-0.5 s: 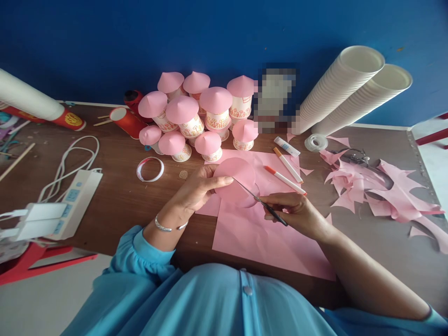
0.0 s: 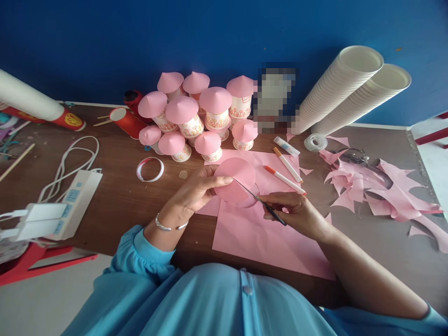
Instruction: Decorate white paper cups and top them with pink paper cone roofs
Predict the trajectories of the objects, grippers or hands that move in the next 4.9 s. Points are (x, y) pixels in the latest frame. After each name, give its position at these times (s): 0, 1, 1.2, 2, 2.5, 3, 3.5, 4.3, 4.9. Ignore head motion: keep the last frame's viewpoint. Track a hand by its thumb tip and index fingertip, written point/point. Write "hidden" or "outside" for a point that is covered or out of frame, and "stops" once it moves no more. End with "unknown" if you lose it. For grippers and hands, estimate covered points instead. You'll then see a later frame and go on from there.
pink paper circle: (234, 179) (236, 172) (245, 177) (241, 188) (242, 193) (241, 198) (245, 182) (236, 176) (224, 177)
left hand: (233, 179)/(236, 178) (241, 176)/(240, 167) (250, 184)/(250, 174) (246, 183)/(237, 190) (247, 183)/(236, 192) (249, 184)/(238, 193) (251, 189)/(254, 180) (239, 177)/(242, 171) (225, 175)/(218, 162)
right hand: (265, 211)/(251, 200) (261, 201)/(258, 192) (252, 190)/(256, 192) (244, 183)/(251, 188) (245, 185)/(246, 180) (243, 190)/(246, 195) (260, 178)/(259, 187) (249, 193)/(246, 184) (275, 204)/(270, 202)

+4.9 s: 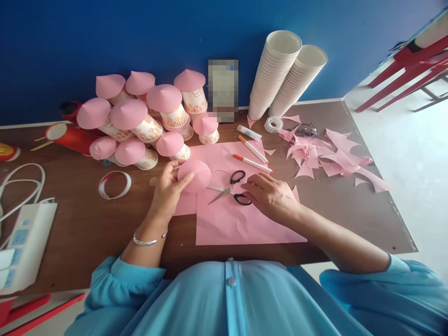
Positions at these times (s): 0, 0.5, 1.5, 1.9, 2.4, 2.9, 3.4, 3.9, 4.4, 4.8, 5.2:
pink paper circle: (194, 175) (194, 175) (196, 175) (194, 195) (193, 195) (197, 197) (211, 181) (210, 185) stops
black-handled scissors: (230, 190) (227, 187) (229, 181) (224, 182) (234, 161) (231, 161) (255, 157) stops
white glue stick: (250, 133) (250, 133) (250, 133) (250, 133) (250, 133) (250, 133) (250, 133) (248, 132) (232, 163) (237, 166) (248, 156)
clear glue stick cap: (241, 129) (241, 129) (241, 129) (241, 129) (241, 129) (241, 129) (241, 129) (241, 128) (218, 164) (203, 175) (219, 157)
large pink paper sheet: (248, 211) (242, 219) (247, 200) (245, 199) (242, 204) stops
white marker with red cap: (252, 163) (252, 163) (252, 163) (252, 163) (242, 161) (247, 151) stops
left hand: (194, 173)/(186, 162) (195, 173)/(187, 161) (198, 173)/(194, 165) (191, 186)/(189, 183) (189, 192)/(189, 186) (196, 194)/(194, 189) (212, 180)/(204, 167) (202, 188)/(201, 176) (213, 180)/(212, 159) (206, 181)/(205, 185) (220, 159)/(224, 151)
right hand: (247, 189)/(243, 188) (238, 186)/(236, 191) (238, 177)/(236, 182) (234, 179)/(227, 181) (251, 170)/(237, 162) (241, 158)/(233, 159) (225, 179)/(220, 174) (251, 145)/(247, 144) (235, 164)/(232, 162) (240, 169)/(237, 164) (253, 160)/(247, 160)

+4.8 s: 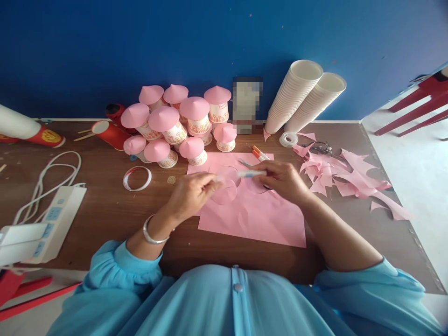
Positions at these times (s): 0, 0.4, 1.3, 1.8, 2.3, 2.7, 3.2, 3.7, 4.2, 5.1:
white glue stick: (251, 174) (264, 166) (246, 174) (244, 170) (245, 171) (246, 173) (245, 176) (249, 174) (237, 177) (223, 182)
clear glue stick cap: (219, 178) (234, 164) hidden hidden hidden hidden hidden hidden (237, 164) (237, 164)
left hand: (222, 184)/(220, 188) (235, 166)/(240, 159) (248, 177)/(246, 171) (247, 172)/(244, 169) (249, 175)/(245, 170) (249, 177)/(248, 170) (249, 179)/(250, 173) (243, 186)/(244, 165) (218, 197)/(221, 195) (219, 197)/(222, 194)
right hand: (255, 177)/(252, 172) (269, 170)/(262, 170) (257, 175)/(251, 183) (256, 174)/(250, 179) (253, 176)/(249, 181) (255, 176)/(251, 182) (256, 176)/(253, 185) (258, 176)/(255, 172) (239, 178)/(238, 175) (224, 185)/(223, 181)

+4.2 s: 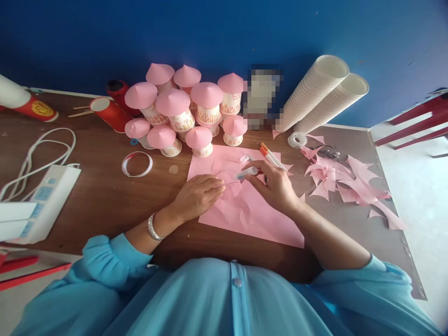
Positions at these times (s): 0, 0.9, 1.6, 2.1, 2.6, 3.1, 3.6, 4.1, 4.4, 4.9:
white glue stick: (246, 173) (232, 177) (238, 175) (246, 167) (232, 176) (243, 168) (235, 172) (233, 176) (238, 173) (234, 172)
right hand: (247, 174)/(246, 171) (229, 180)/(228, 176) (239, 177)/(236, 175) (244, 171)/(242, 168) (231, 179)/(230, 178) (240, 171)/(239, 168) (234, 175)/(232, 172) (231, 177)/(230, 176) (238, 175)/(236, 173) (232, 175)/(231, 174)

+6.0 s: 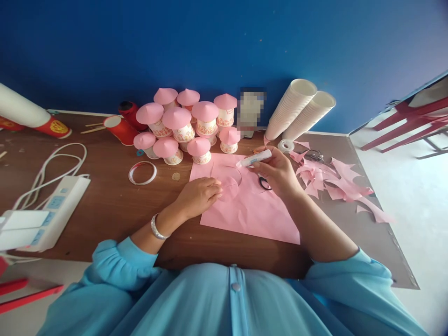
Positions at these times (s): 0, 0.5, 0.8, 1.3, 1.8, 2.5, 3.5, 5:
white glue stick: (255, 159) (241, 167) (243, 169) (238, 167) (233, 169) (232, 172) (240, 170) (275, 161)
left hand: (220, 192)/(221, 193) (244, 172)/(245, 162) (245, 171)/(242, 168) (240, 168)/(230, 174) (239, 171)/(231, 171) (238, 174)/(234, 171) (234, 176)/(234, 165) (221, 189)/(222, 186)
right hand: (252, 163)/(256, 154) (252, 164)/(245, 178) (253, 170)/(243, 168) (251, 171)/(241, 166) (251, 167)/(244, 175) (246, 172)/(236, 175) (249, 171)/(244, 176) (241, 192)/(239, 185)

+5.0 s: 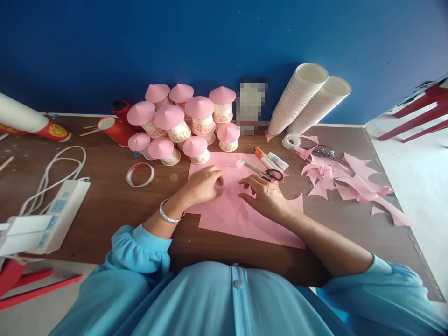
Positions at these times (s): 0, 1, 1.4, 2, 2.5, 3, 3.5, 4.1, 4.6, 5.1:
left hand: (221, 190)/(221, 187) (227, 179)/(223, 182) (230, 182)/(226, 187) (233, 185)/(226, 190) (232, 187)/(228, 191) (234, 184)/(227, 191) (236, 187)/(228, 191) (240, 196)/(239, 190) (234, 195)/(235, 189) (230, 192)/(234, 187)
right hand: (242, 193)/(239, 186) (233, 180)/(241, 187) (229, 184)/(238, 188) (230, 189)/(231, 185) (230, 192)/(236, 193) (229, 193)/(237, 193) (230, 190)/(234, 193) (239, 181)/(243, 185) (240, 185)/(243, 188) (238, 191)/(241, 191)

